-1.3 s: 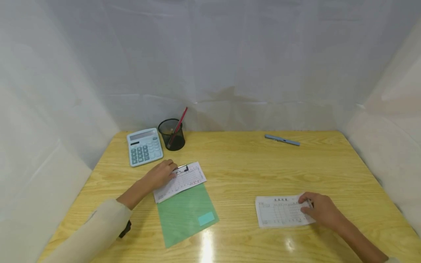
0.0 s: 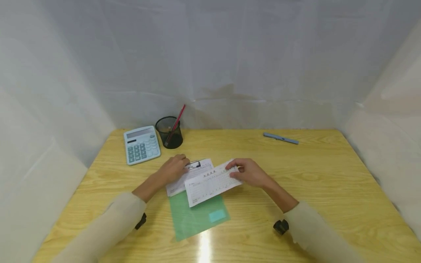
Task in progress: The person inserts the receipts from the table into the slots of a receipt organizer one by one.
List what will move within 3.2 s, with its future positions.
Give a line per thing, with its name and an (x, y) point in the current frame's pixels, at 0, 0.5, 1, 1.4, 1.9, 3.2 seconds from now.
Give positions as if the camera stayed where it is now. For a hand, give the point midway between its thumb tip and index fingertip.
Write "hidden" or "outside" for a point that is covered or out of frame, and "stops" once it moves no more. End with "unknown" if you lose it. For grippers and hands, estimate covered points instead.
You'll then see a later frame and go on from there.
white printed receipt: (212, 183) (198, 181) (195, 180) (194, 179) (194, 180) (195, 176)
right hand: (223, 171) (208, 170) (205, 170) (205, 170) (205, 170) (210, 169)

